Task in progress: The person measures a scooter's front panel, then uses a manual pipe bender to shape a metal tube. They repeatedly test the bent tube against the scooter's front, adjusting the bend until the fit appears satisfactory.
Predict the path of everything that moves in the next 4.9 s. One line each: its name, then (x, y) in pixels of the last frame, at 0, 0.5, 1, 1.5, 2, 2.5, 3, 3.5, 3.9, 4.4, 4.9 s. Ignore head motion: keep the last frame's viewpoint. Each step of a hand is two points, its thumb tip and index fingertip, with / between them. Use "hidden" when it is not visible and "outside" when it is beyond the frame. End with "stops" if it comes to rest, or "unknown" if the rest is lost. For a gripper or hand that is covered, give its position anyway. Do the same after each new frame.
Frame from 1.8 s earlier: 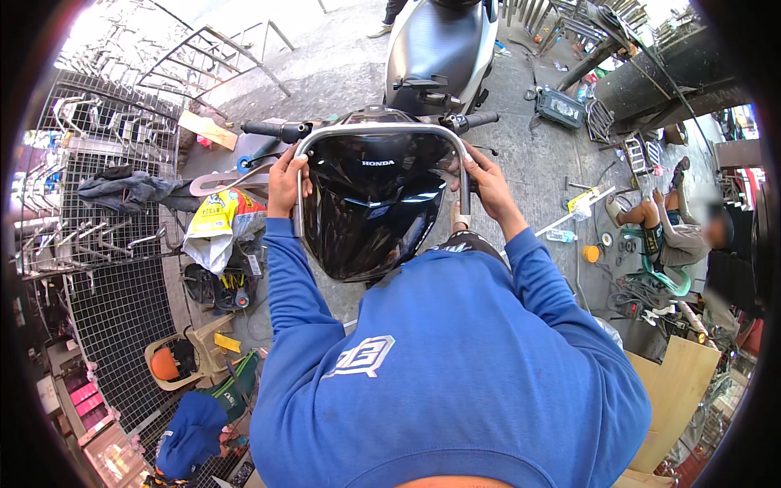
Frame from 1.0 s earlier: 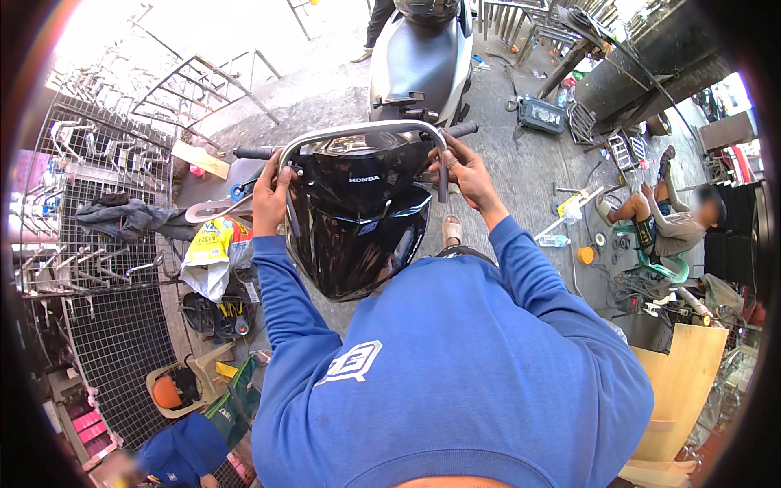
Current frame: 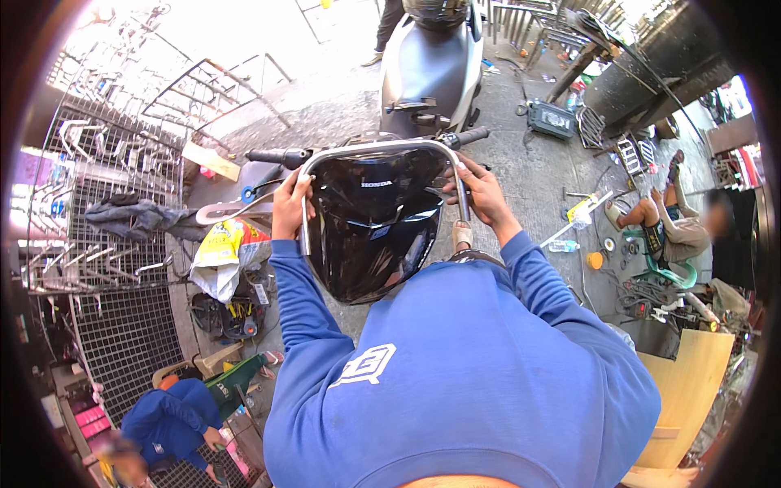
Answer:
U-shaped bent steel tube: (377, 145) (378, 143) (377, 144) (412, 144) (499, 98) (570, 75) (595, 102) (603, 154) (625, 144) (602, 95) (599, 78)
left hand: (306, 179)/(310, 168) (307, 178)/(309, 166) (311, 178)/(306, 162) (298, 173)/(314, 160) (382, 116)/(395, 115) (463, 67)/(471, 67) (495, 75)/(498, 77) (561, 112)/(549, 108) (603, 139)/(595, 117) (558, 84)/(561, 93) (556, 71)/(557, 74)
right hand: (461, 167)/(452, 155) (460, 168)/(452, 154) (459, 168)/(452, 152) (512, 171)/(491, 162) (574, 137)/(556, 135) (626, 127)/(616, 126) (642, 162)/(630, 161) (626, 182)/(617, 184) (645, 170)/(641, 174) (631, 131)/(625, 126) (629, 112)/(624, 106)

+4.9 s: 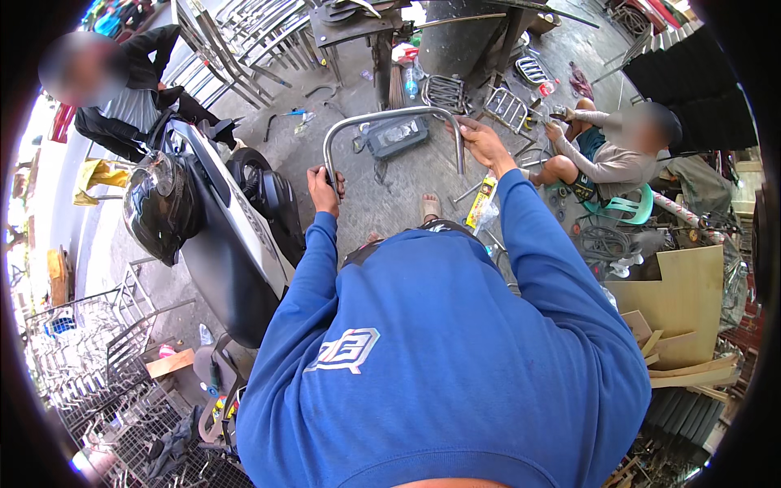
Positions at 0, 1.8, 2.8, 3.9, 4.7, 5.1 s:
U-shaped bent steel tube: (388, 113) (398, 133) (405, 107) (406, 70) (410, 93) (400, 137)
left hand: (321, 169)/(327, 168) (367, 130)/(379, 144) (354, 132)/(368, 147) (394, 59)/(387, 67) (411, 90)/(411, 98) (410, 141)/(413, 155)
right hand: (462, 127)/(452, 118) (422, 115)/(419, 133) (435, 110)/(441, 128) (526, 61)/(523, 65) (468, 52)/(466, 53) (511, 58)/(514, 58)

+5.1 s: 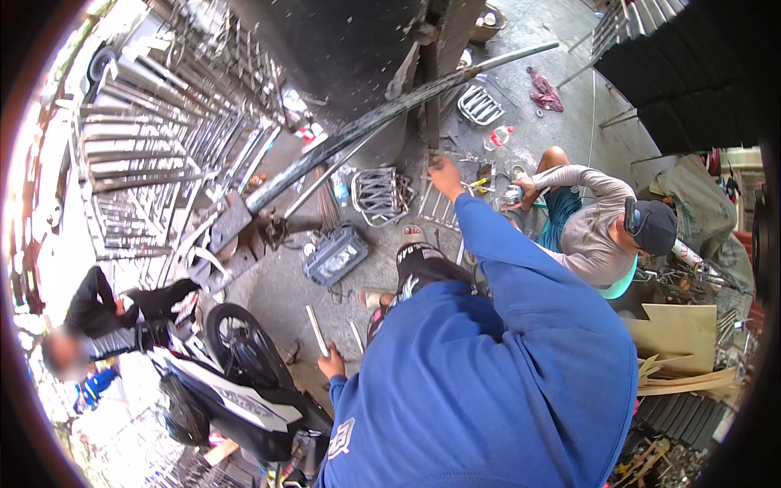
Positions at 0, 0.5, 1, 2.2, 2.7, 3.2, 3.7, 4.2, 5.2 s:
U-shaped bent steel tube: (321, 339) (335, 332) (329, 310) (328, 318) (322, 294) (314, 313) (291, 349) (304, 371) (305, 375)
left hand: (331, 341)/(337, 353) (344, 339)/(345, 355) (337, 315)/(340, 330) (333, 320)/(336, 333) (327, 298)/(324, 304) (250, 340)/(262, 341) (279, 357)/(295, 337) (298, 397)/(307, 386) (298, 403)/(315, 390)
right hand: (430, 167)/(436, 158) (449, 56)/(455, 59) (424, 57)/(435, 40) (426, 54)/(428, 47) (444, 62)/(454, 50) (372, 174)/(367, 191) (285, 351)/(302, 342) (288, 347)/(305, 351) (290, 343)/(300, 348)

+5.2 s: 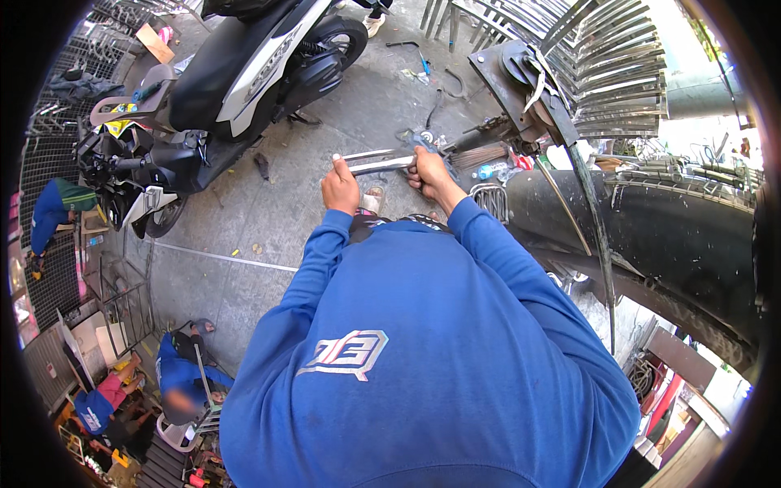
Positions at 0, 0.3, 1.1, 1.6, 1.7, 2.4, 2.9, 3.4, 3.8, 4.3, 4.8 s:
U-shaped bent steel tube: (377, 165) (378, 163) (380, 161) (417, 133) (436, 100) (514, 51) outside (545, 86) (426, 164) (478, 154) (482, 150)
left hand: (338, 156)/(349, 175) (338, 153)/(349, 174) (340, 151)/(348, 173) (411, 196)/(397, 188) (422, 209)/(413, 190) outside outside (565, 80)/(555, 87) (461, 175)/(438, 179) (502, 172)/(491, 171) (503, 169)/(493, 170)
right hand: (415, 147)/(414, 162) (417, 146)/(415, 161) (418, 145)/(416, 160) (445, 132)/(437, 137) (464, 115)/(448, 109) (525, 96)/(504, 96) (539, 67)/(522, 67) (545, 190)/(547, 166) (422, 229)/(420, 203) (421, 198)/(423, 198) (421, 180)/(423, 183)

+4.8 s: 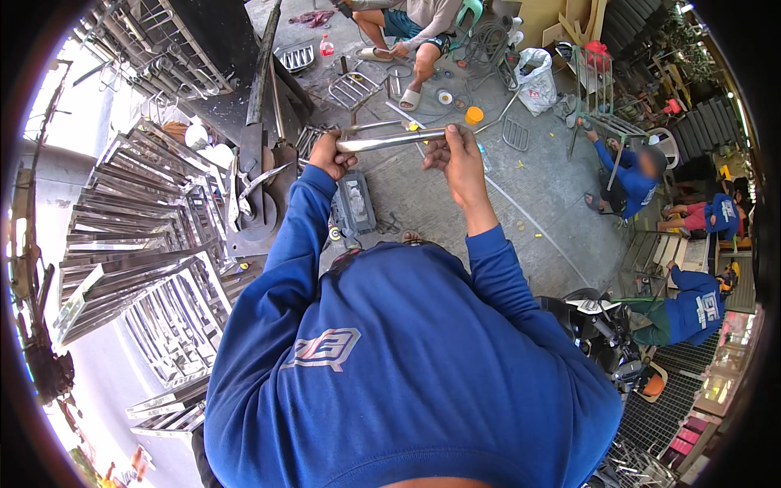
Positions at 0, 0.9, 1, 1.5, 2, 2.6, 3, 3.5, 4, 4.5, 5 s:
U-shaped bent steel tube: (364, 144) (365, 142) (365, 142) (366, 140) (271, 126) (249, 163) (244, 160) (243, 160) (242, 161) (243, 160) (292, 135)
left hand: (339, 132)/(350, 134) (340, 130)/(350, 133) (339, 129)/(350, 133) (339, 129)/(350, 130) (264, 125)/(283, 122) (224, 170)/(232, 163) (221, 168)/(229, 160) (221, 168)/(229, 161) (221, 167)/(229, 160) (220, 161)/(230, 161) (315, 148)/(300, 134)
right hand: (454, 126)/(443, 131) (453, 126)/(443, 131) (452, 126)/(443, 130) (453, 124)/(443, 129) (414, 93)/(406, 93) (317, 94)/(316, 99) (312, 89)/(312, 94) (310, 89)/(307, 98) (311, 91)/(308, 98) (317, 93)/(313, 99) (425, 129)/(418, 126)

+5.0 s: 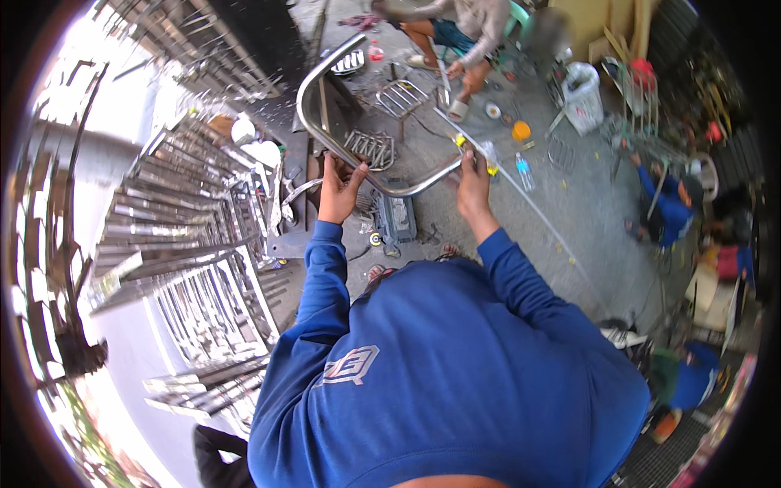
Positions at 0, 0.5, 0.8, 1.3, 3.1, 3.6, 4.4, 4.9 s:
U-shaped bent steel tube: (338, 149) (433, 188) (431, 193) (324, 177) (519, 122) (641, 202) (695, 359) (639, 444)
left hand: (360, 164)/(346, 148) (376, 164)/(375, 161) (376, 158)/(372, 153) (296, 149)/(319, 145) (494, 134)/(488, 126) (662, 201)/(659, 207) (700, 351)/(693, 362) (656, 448)/(654, 460)
right hand: (469, 152)/(463, 147) (519, 140)/(513, 131) (528, 153)/(518, 148) (470, 159)/(455, 161) (530, 224)/(523, 218) (586, 211)/(589, 206) (682, 319)/(678, 323) (634, 416)/(632, 408)

